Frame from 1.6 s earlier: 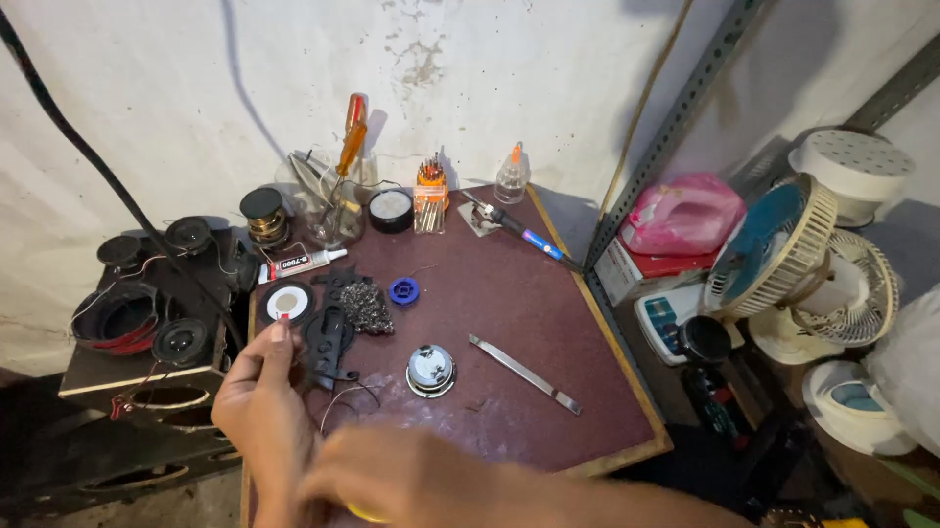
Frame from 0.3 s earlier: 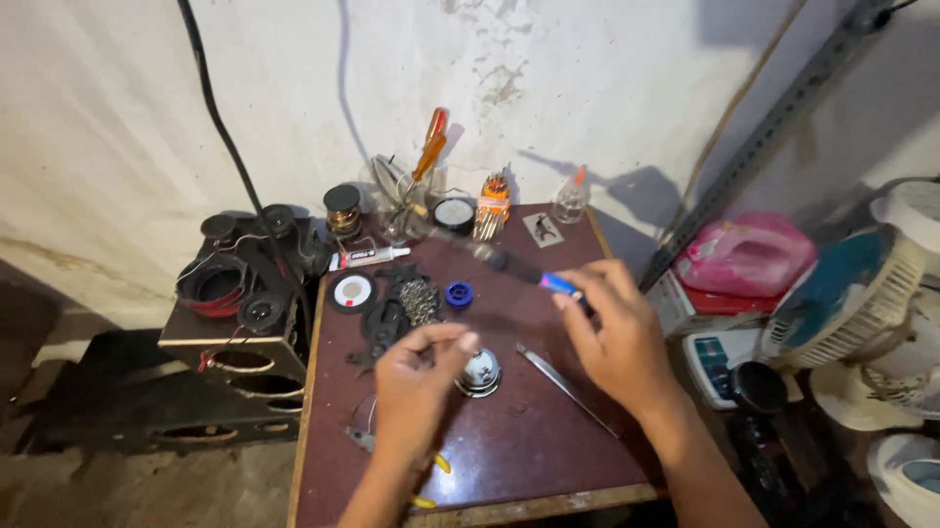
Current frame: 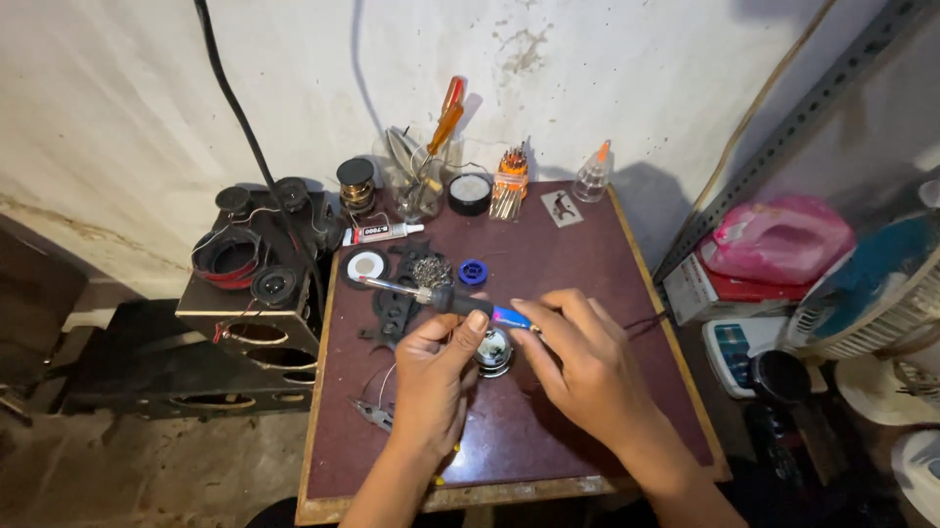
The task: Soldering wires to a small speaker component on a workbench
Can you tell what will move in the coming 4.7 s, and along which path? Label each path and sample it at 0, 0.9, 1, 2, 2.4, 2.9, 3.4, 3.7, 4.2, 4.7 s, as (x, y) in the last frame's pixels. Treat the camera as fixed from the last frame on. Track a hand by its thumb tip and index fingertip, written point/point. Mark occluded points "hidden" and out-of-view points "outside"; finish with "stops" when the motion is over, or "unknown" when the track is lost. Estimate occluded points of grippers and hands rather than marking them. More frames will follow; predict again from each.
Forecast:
blue and black soldering iron: (482, 309) (476, 308) (475, 308) (464, 307) (513, 299) (650, 246) (659, 244) (661, 244) (660, 243) (629, 247)
left hand: (481, 318)/(468, 341) (475, 314)/(475, 332) (475, 313)/(479, 330) (476, 315)/(468, 343) (518, 335)/(507, 316) (415, 283)/(436, 290) (449, 210)/(454, 204) (450, 199)/(456, 199) (453, 198)/(454, 200) (454, 210)/(453, 206)
right hand: (518, 330)/(516, 300) (516, 331)/(520, 315) (515, 332)/(520, 316) (509, 356)/(499, 382) (580, 309)/(549, 294) (718, 262)/(686, 252) (723, 259)/(689, 245) (726, 261)/(691, 246) (725, 261)/(689, 246) (675, 261)/(659, 246)

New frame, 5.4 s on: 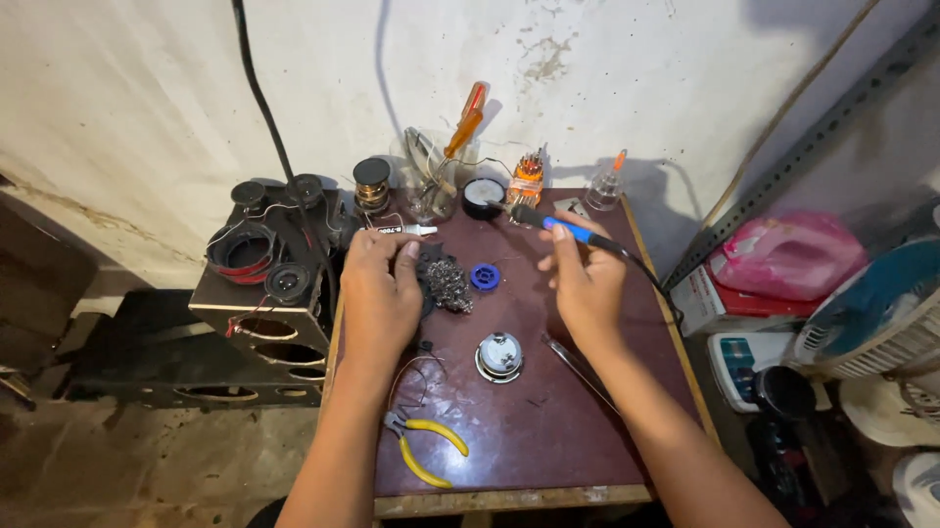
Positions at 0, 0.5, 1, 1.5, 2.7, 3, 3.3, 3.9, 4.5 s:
blue and black soldering iron: (546, 223) (532, 211) (566, 227) (649, 272) (661, 287) stops
blue solder wire spool: (485, 276) (485, 276) (485, 276) (487, 275) (510, 274) stops
left hand: (408, 246)/(419, 244) (407, 247)/(415, 247) (414, 246)/(419, 251) (490, 286)/(464, 257) (526, 282)/(512, 256) stops
right hand: (560, 232)/(558, 218) (547, 215)/(544, 206) (595, 237)/(589, 224) (699, 289)/(677, 274) (712, 305)/(688, 288) stops

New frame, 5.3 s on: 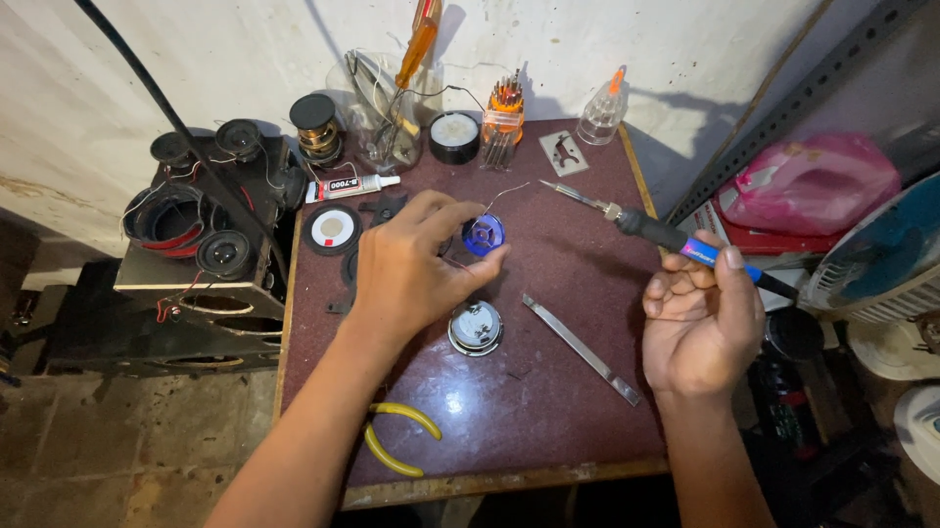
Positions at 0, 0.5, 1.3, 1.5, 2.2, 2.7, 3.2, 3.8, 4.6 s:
blue and black soldering iron: (670, 238) (685, 235) (698, 229) (705, 228) (727, 226) (697, 230) (702, 229) (698, 225) (690, 227)
blue solder wire spool: (483, 235) (497, 260) (507, 307) (521, 287) (539, 306) hidden hidden hidden (484, 332)
small round silver speaker: (474, 327) (474, 327) (476, 324) (476, 310) (476, 265) stops
left hand: (502, 248)/(482, 215) (514, 261)/(493, 238) (524, 319)/(513, 287) (538, 299)/(526, 268) (546, 329)/(549, 292) (505, 375)/(520, 346) (501, 364)/(502, 353) (511, 347)/(503, 341) (466, 383)/(487, 324)
right hand: (731, 256)/(702, 236) (746, 254)/(713, 233) (763, 252)/(731, 232) (767, 254)/(736, 232) (796, 252)/(758, 229) (758, 252)/(726, 234) (761, 251)/(729, 230) (757, 251)/(728, 231) (750, 250)/(720, 231)

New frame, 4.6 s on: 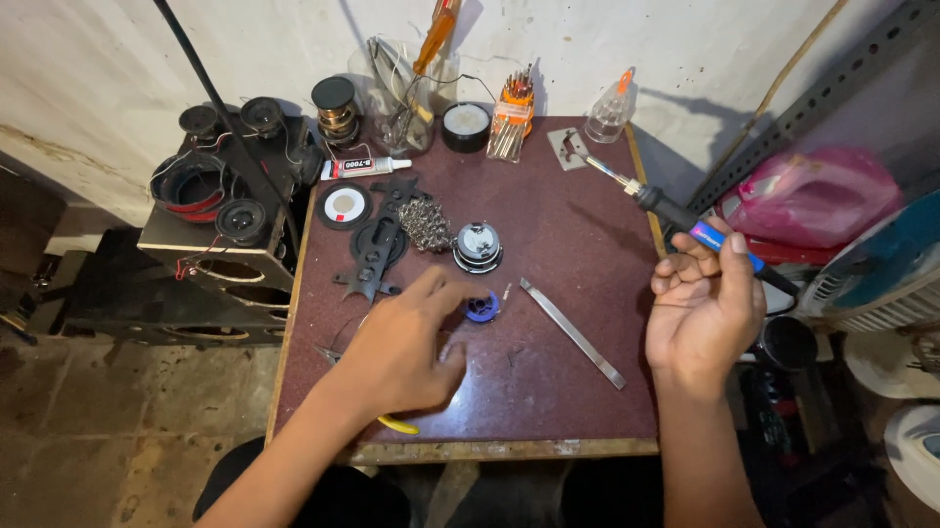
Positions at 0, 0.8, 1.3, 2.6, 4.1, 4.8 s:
blue and black soldering iron: (681, 219) (667, 221) (652, 283) (636, 299) stops
short thin red wire: hidden (466, 291) (490, 282) (497, 280) (503, 286) (503, 287)
left hand: (460, 350)/(484, 297) (460, 294)/(472, 291) (483, 285)/(484, 284) (480, 284)/(493, 282) (490, 293)/(498, 285) (491, 292)/(501, 287)
right hand: (736, 242)/(710, 224) (720, 241)/(695, 224) (703, 279)/(680, 275) (690, 286)/(662, 294) (686, 288)/(656, 292) (683, 288)/(652, 290)

